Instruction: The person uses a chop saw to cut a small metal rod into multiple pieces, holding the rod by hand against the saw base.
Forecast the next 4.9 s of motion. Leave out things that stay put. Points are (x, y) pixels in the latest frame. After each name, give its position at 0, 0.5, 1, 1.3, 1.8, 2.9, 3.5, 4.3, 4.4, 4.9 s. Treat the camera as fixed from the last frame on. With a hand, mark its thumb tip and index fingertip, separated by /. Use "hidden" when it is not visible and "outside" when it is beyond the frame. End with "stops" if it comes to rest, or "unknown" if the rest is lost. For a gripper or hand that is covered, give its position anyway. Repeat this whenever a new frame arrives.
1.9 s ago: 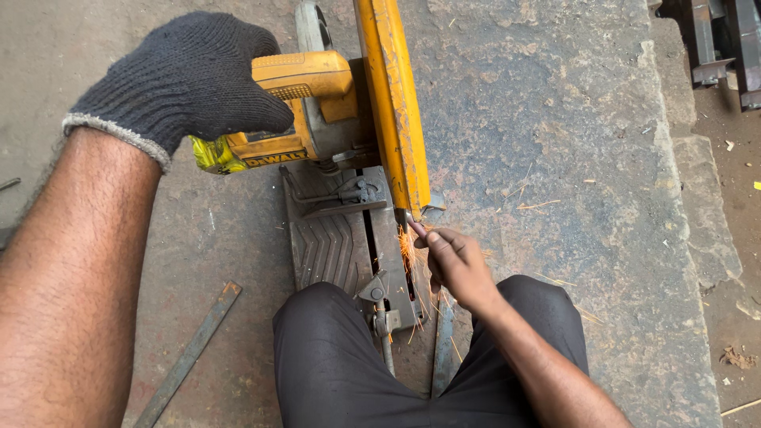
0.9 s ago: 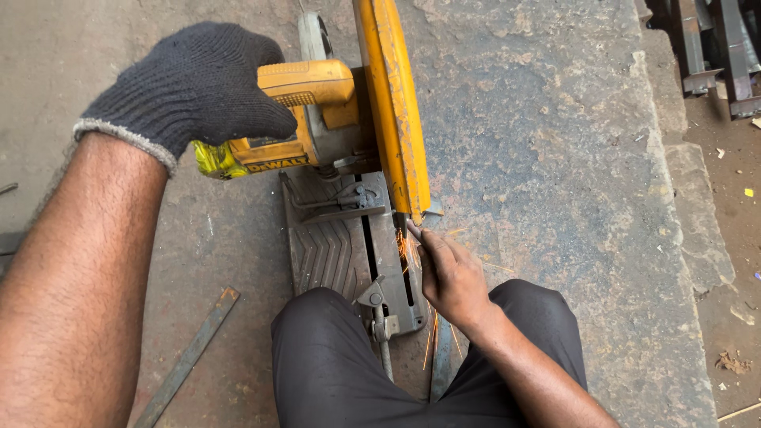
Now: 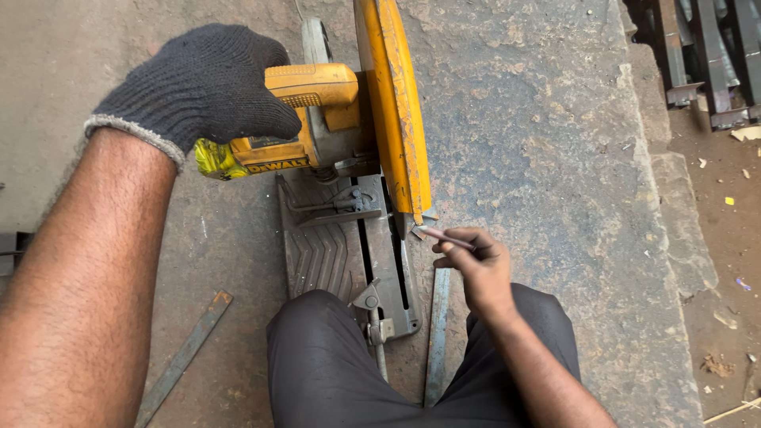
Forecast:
short metal rod with pointed tip: (446, 238) (477, 249) (508, 271) (430, 244) (420, 236) stops
left hand: (284, 132)/(269, 84) (281, 127)/(265, 82) (279, 126)/(255, 75) (279, 122)/(262, 79) (284, 125)/(262, 79) (285, 127)/(262, 83) (286, 126)/(266, 81) stops
right hand: (447, 245)/(445, 235) (489, 251)/(482, 252) (513, 265)/(501, 267) (437, 252)/(428, 236) (422, 244)/(423, 231) (427, 248)/(420, 234) (435, 242)/(418, 240) (439, 235)/(425, 246) (437, 235)/(422, 246) (428, 248)/(424, 236)

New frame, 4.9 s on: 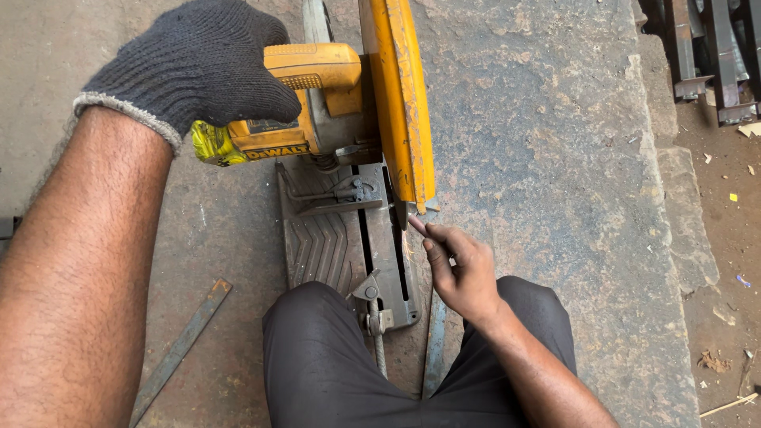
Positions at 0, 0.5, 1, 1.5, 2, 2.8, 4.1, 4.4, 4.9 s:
short metal rod with pointed tip: (422, 229) (452, 218) (515, 259) (545, 298) (553, 308) (542, 290) (529, 387) (404, 422) outside
left hand: (285, 115)/(267, 64) (283, 111)/(266, 65) (278, 103)/(266, 59) (275, 101)/(259, 59) (272, 96)/(259, 57) (270, 94)/(256, 53) (172, 356)/(121, 318) (82, 419)/(42, 375) outside
right hand: (428, 240)/(425, 228) (459, 230)/(456, 220) (536, 252)/(522, 265) (535, 255)/(536, 281) (547, 266)/(544, 291) (545, 255)/(536, 273) (584, 362)/(498, 365) (385, 392)/(372, 360) outside

